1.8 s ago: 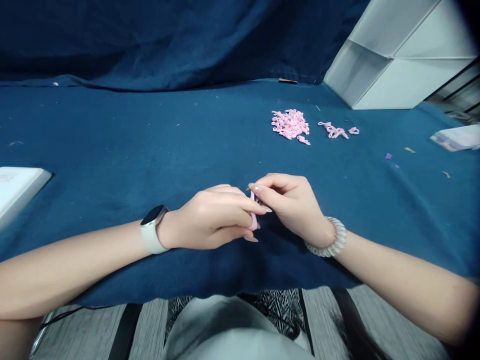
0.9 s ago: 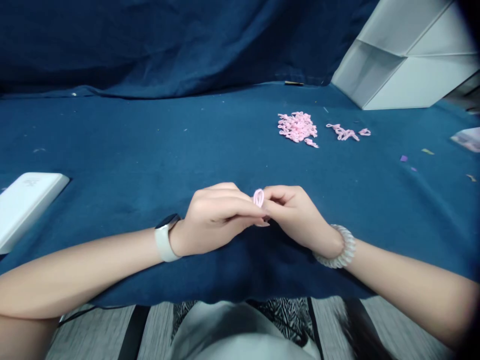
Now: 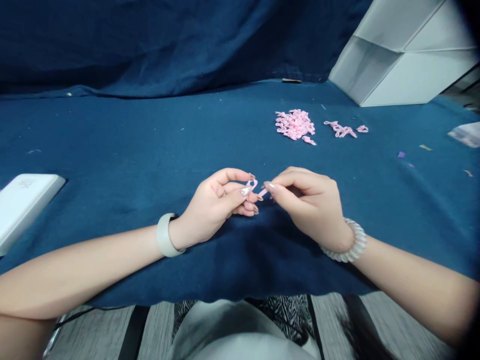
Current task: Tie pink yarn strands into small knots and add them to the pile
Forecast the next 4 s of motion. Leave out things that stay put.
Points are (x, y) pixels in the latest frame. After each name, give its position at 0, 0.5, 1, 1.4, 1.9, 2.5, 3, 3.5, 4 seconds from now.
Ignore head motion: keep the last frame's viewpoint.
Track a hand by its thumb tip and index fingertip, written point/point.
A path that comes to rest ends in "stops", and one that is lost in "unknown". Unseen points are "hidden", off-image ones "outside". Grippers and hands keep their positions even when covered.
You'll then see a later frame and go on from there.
pink yarn strand: (255, 189) (249, 191) (255, 187) (261, 196) (259, 206) (261, 210) (255, 208) (255, 196) (252, 200)
left hand: (254, 191)/(250, 181) (251, 192)/(235, 187) (250, 187)/(249, 182) (259, 195)/(255, 194) (265, 213)/(262, 208) (263, 210)/(251, 211) (261, 201)/(251, 203) (258, 193)/(251, 198) (256, 194)/(249, 198)
right hand: (268, 186)/(271, 197) (260, 193)/(262, 204) (262, 184)/(266, 198) (268, 186)/(270, 199) (264, 205)/(262, 215) (264, 190)/(260, 191) (253, 198)/(262, 214) (263, 197)/(263, 206) (263, 212)/(260, 215)

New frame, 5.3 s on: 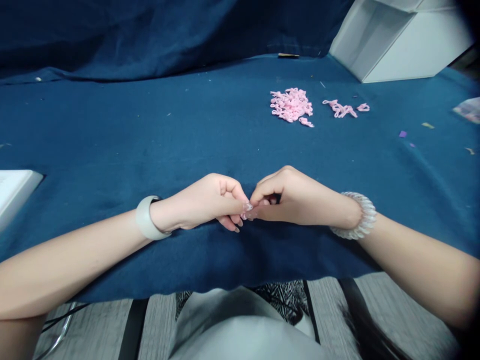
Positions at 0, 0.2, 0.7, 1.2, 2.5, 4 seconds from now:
pink yarn strand: (246, 213) (246, 213) (247, 213) (249, 197) (252, 192) (250, 188)
left hand: (254, 216)/(248, 211) (256, 215)/(247, 210) (245, 191)/(243, 191) (253, 200)/(247, 195) (255, 198)/(247, 198) (246, 194)/(247, 196)
right hand: (251, 213)/(255, 216) (251, 214)/(257, 215) (258, 216)/(263, 224) (247, 197)/(260, 208) (248, 192)/(255, 204) (248, 191)/(249, 195)

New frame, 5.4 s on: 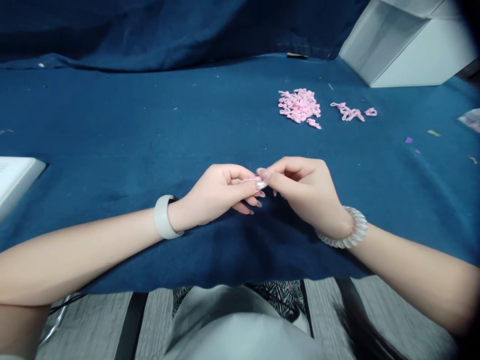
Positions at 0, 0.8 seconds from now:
left hand: (267, 184)/(263, 188) (254, 166)/(257, 181)

